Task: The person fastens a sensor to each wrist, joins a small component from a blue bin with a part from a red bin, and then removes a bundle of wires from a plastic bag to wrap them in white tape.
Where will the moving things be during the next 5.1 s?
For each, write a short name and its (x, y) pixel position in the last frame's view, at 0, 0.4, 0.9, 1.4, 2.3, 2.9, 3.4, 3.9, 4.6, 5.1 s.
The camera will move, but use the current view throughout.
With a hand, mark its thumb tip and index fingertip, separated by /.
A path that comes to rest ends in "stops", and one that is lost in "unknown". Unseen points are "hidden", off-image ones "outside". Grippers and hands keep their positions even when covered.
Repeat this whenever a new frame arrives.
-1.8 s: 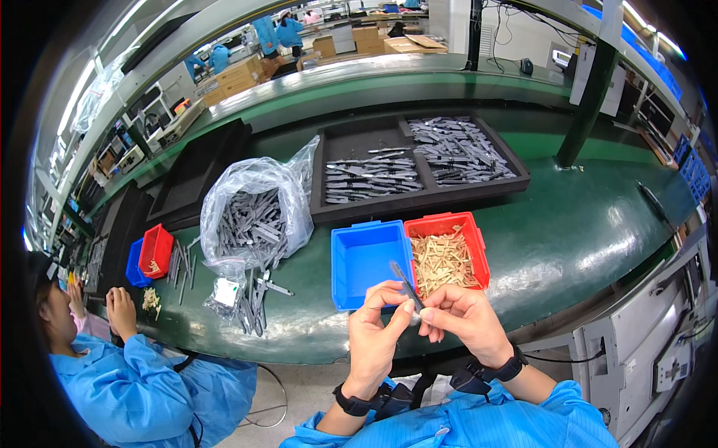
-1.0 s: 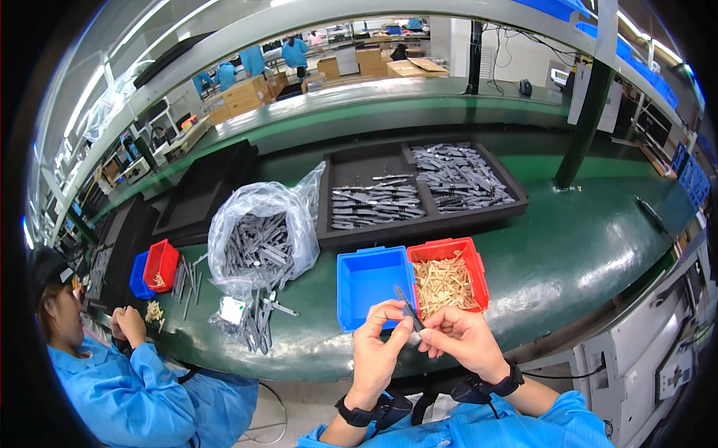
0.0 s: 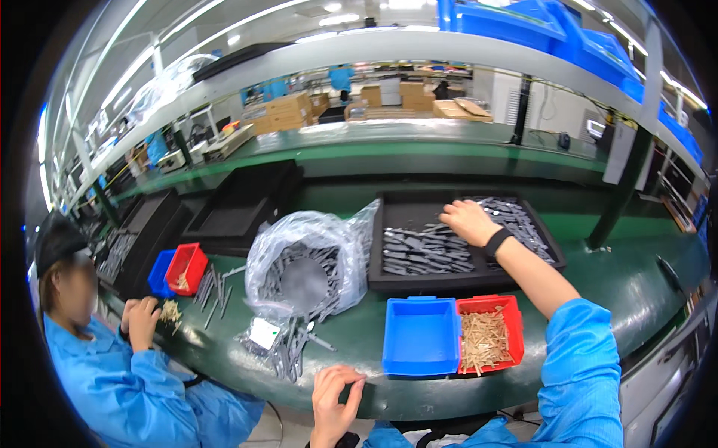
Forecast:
grey plastic strip part: (445, 254) (441, 223) stops
small clear plastic bag with white label: (260, 336) (260, 336) (260, 336) (260, 336) (266, 335) (272, 328) (272, 331) (277, 329) (363, 342) (389, 325)
white paper wrap: hidden hidden hidden hidden hidden hidden hidden hidden (380, 322) (391, 337)
left hand: (360, 381)/(361, 378) (305, 340)/(305, 333) (294, 339)/(296, 332) (301, 340)/(299, 332) (266, 341)/(255, 337) (262, 336)/(236, 324) (254, 335)/(250, 331) (262, 328)/(235, 318) (331, 335)/(328, 324) (373, 292)/(367, 294)
right hand: (452, 225)/(449, 220) (502, 295)/(501, 283) (517, 410)/(517, 395) (473, 424)/(467, 411) (511, 381)/(506, 372) (497, 393)/(491, 386) (496, 395)/(491, 388) (491, 400)/(487, 391) (393, 328)/(385, 323) (431, 309)/(401, 304)

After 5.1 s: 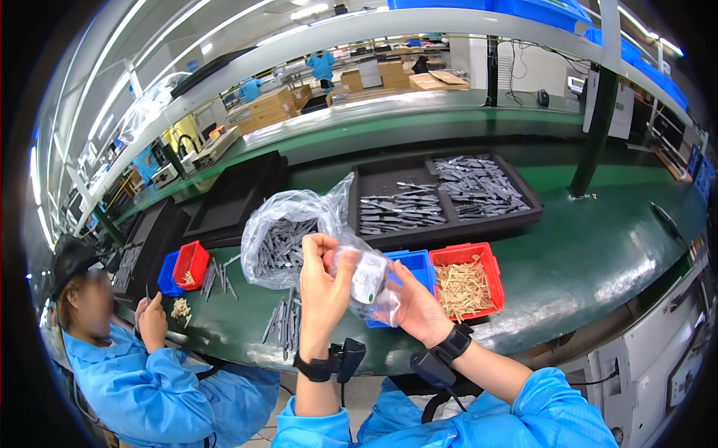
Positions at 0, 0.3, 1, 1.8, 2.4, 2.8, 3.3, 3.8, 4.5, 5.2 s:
small clear plastic bag with white label: (366, 279) (335, 279) (395, 279) (556, 252) stops
bundle of black flex wires: (380, 304) (355, 299) (461, 270) (543, 291) (477, 313) (478, 315) (497, 315) (493, 325) stops
white paper wrap: (369, 291) (375, 299) (472, 283) (565, 301) (471, 292) (468, 286) (481, 288) (480, 295) (477, 307) (483, 302)
left hand: (341, 245)/(338, 248) (295, 240)/(308, 249) (349, 261)/(342, 242) (531, 301)/(546, 279) (472, 309)/(471, 293) (459, 306)/(461, 296) (473, 308)/(475, 297) (473, 310)/(474, 305) (477, 330)/(470, 326) (481, 306)/(478, 304)
right hand: (405, 261)/(380, 261) (393, 287)/(375, 292) (486, 280)/(477, 271) (566, 301)/(566, 290) (485, 309)/(471, 286) (473, 304)/(467, 296) (484, 309)/(488, 297) (485, 311)/(484, 304) (487, 315)/(481, 310) (491, 311)/(488, 304)

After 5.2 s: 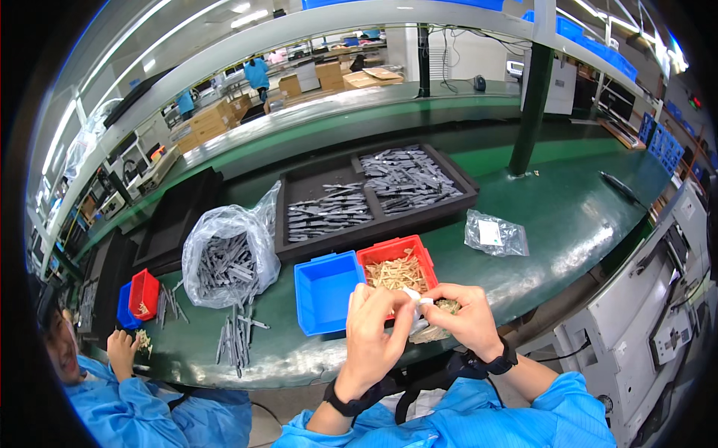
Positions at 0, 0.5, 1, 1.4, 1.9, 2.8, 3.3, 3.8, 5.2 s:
bundle of black flex wires: (436, 319) (482, 321) (466, 327) (491, 320) (501, 316) (509, 305) (500, 315) (518, 297) (500, 276)
white paper wrap: (415, 298) (455, 297) (438, 292) (469, 289) (484, 296) (477, 270) (471, 278) (490, 272) (496, 265)
left hand: (412, 302)/(408, 301) (422, 294)/(423, 296) (416, 293)/(415, 288) (443, 291)/(442, 283) (479, 308)/(476, 284) (471, 295)/(477, 284) (470, 276)/(468, 276) (473, 280)/(476, 275) (485, 263)/(481, 255)
right hand: (426, 306)/(423, 299) (465, 302)/(456, 304) (455, 308)/(442, 306) (477, 309)/(467, 308) (487, 309)/(483, 308) (499, 291)/(490, 290) (486, 310)/(484, 303) (510, 288)/(497, 291) (496, 269)/(493, 270)

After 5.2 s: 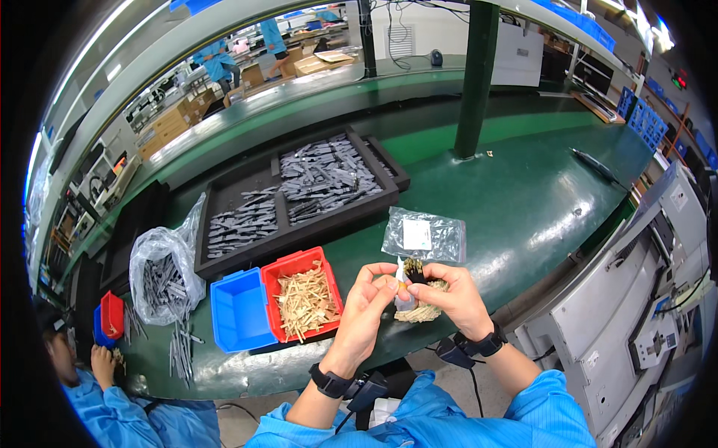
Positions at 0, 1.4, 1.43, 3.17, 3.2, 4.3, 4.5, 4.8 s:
bundle of black flex wires: (420, 293) (432, 306) (432, 307) (313, 316) (304, 319) (252, 320) (254, 326) (255, 326)
white paper wrap: (403, 288) (408, 287) (407, 288) (376, 289) stops
left hand: (396, 280)/(396, 268) (405, 300)/(395, 288) (407, 300)/(396, 289) (322, 312)/(317, 305) (304, 311)/(302, 308) (240, 311)/(239, 307) (241, 318)/(241, 313) (242, 316)/(243, 311)
right hand: (413, 287)/(412, 286) (422, 300)/(419, 295) (422, 300)/(419, 295) (322, 334)/(324, 309) (305, 333)/(308, 305) (369, 343)/(366, 332) (377, 341)/(374, 331) (382, 343)/(378, 333)

